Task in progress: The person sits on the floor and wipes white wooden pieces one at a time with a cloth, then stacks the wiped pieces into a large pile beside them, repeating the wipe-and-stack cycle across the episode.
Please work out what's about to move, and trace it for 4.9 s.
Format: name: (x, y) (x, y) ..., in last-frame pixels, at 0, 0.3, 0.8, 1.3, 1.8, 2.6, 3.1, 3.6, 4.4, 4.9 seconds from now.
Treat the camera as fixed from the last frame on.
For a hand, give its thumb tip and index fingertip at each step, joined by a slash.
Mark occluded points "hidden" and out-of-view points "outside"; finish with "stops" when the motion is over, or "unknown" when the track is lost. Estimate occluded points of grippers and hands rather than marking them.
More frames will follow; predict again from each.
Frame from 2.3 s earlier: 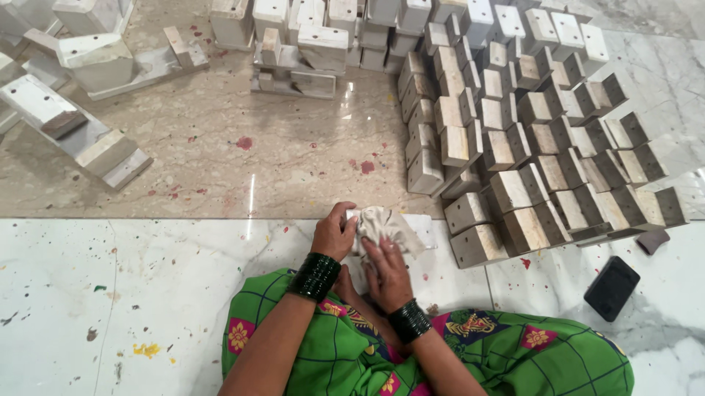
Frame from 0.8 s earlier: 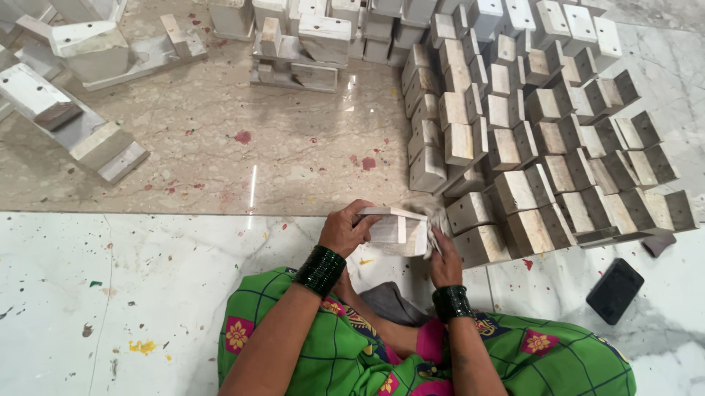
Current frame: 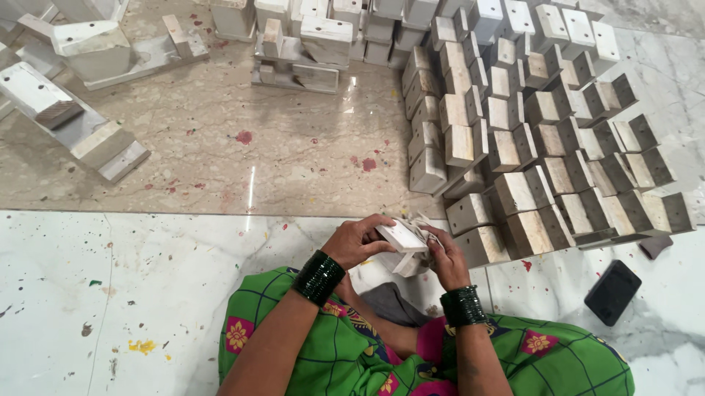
white wooden holder piece: (403, 244) (402, 252) (392, 248) (399, 243) (395, 241) (384, 237) (386, 237) (387, 236) (380, 230) (386, 231)
beige wiping cloth: (420, 228) (440, 243) (398, 226) (448, 237) (425, 221) (414, 230) (419, 231) (432, 233) (409, 277) (415, 260)
left hand: (392, 249)/(392, 225) (392, 260)/(399, 232) (385, 247)/(393, 215) (380, 229)/(366, 207) (387, 248)/(394, 230) (368, 234)/(374, 219) (368, 234)/(373, 220) (366, 232)/(372, 217) (361, 225)/(365, 211) (364, 225)/(363, 210)
right hand: (431, 240)/(422, 229) (447, 249)/(446, 236) (402, 246)/(401, 221) (445, 245)/(450, 232) (428, 242)/(427, 223) (423, 261)/(423, 241) (420, 245)/(424, 226) (429, 250)/(431, 231) (402, 268)/(404, 242) (414, 263)/(418, 238)

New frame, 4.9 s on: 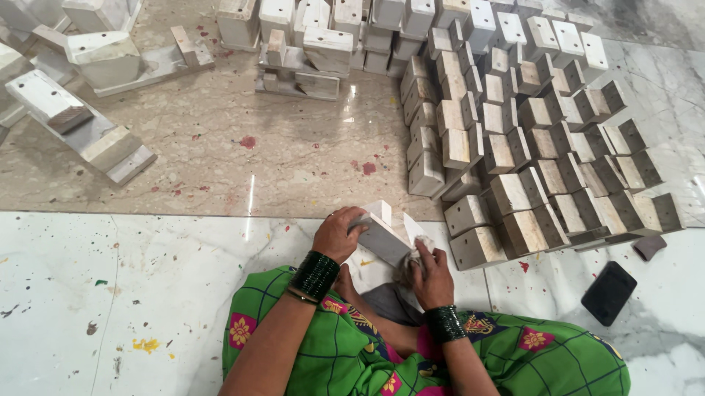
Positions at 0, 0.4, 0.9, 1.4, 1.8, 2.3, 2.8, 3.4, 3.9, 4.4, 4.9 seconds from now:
white wooden holder piece: (386, 233) (385, 223) (391, 224) (394, 224) (390, 223) (392, 221) (399, 222) (391, 221) (386, 219) (385, 235) (384, 234)
beige wiping cloth: (414, 262) (406, 226) (434, 252) (386, 211) (429, 218) (421, 236) (396, 212) (424, 233) (412, 226) (415, 242) (416, 246)
left hand: (364, 227)/(363, 212) (363, 215)/(351, 216) (361, 216)/(349, 215) (357, 218)/(349, 221) (364, 218)/(358, 219) (362, 216)/(362, 210) (363, 212)/(361, 197) (360, 213)/(358, 199) (356, 220)/(355, 194) (369, 212)/(361, 204) (360, 202)/(354, 207)
right hand: (413, 265)/(418, 240) (391, 257)/(390, 230) (437, 263)/(436, 235) (368, 233)/(363, 207) (418, 224)/(420, 205) (417, 248)/(420, 224) (377, 230)/(370, 199) (402, 256)/(407, 225) (401, 237)/(408, 216) (408, 238)/(410, 224) (423, 241)/(412, 218)

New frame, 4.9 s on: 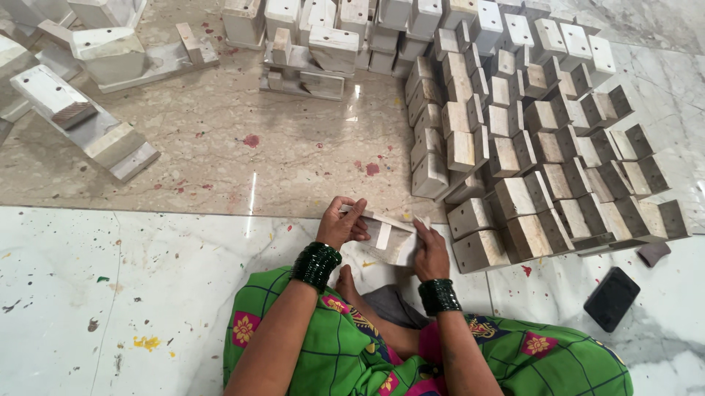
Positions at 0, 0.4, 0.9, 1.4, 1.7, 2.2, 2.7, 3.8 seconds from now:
white wooden holder piece: (387, 235) (396, 245) (387, 236) (384, 229) (390, 229) (413, 236) (455, 204) (459, 194)
beige wiping cloth: (419, 247) (422, 277) (409, 290) stops
left hand: (363, 203)/(357, 207) (363, 203)/(363, 211) (349, 197)/(349, 202) (365, 204)/(357, 199) (380, 221)/(374, 208) (377, 218)/(378, 204) (376, 243)/(376, 236) (370, 247)/(369, 241)
right hand: (426, 243)/(415, 220) (433, 260)/(434, 241) (408, 279)/(409, 273) (419, 275)/(418, 263) (417, 239)/(440, 199) (425, 222)/(427, 210) (480, 197)/(484, 192) (485, 199)/(509, 184)

